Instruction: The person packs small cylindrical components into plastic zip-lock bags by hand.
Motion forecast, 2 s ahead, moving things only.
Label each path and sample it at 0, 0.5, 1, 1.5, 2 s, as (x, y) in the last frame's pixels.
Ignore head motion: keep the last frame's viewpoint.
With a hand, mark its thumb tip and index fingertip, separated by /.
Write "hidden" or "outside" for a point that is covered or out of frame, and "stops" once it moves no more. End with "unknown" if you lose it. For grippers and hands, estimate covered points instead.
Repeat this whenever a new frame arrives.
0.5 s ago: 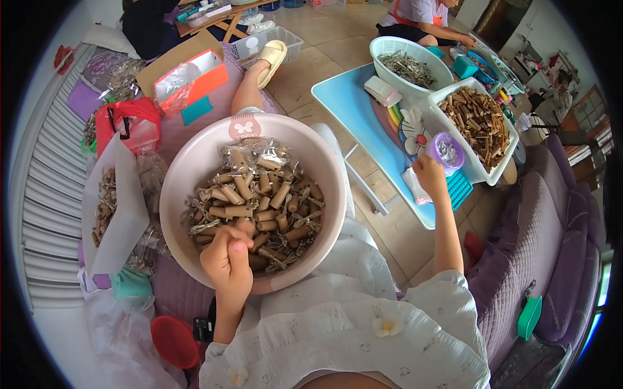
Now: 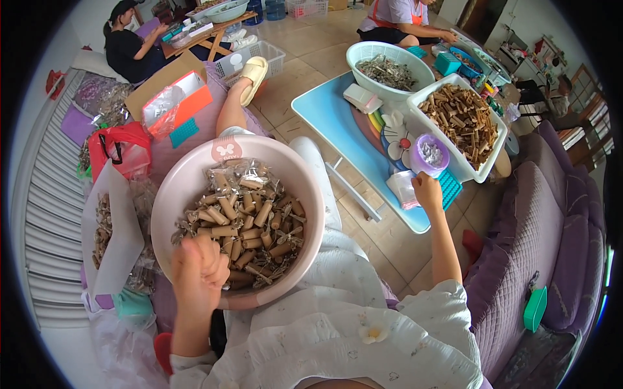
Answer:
small clear zip-lock bag: hidden hidden (398, 185) (396, 176) (370, 160)
left hand: (183, 238)/(203, 273) (452, 274)/(448, 268) (399, 259)/(397, 256) (290, 293)/(288, 279) (208, 272)/(236, 270)
right hand: (415, 180)/(419, 181) (552, 162)/(550, 162) (401, 187)/(412, 194) (396, 181)/(400, 188) (371, 184)/(379, 183)

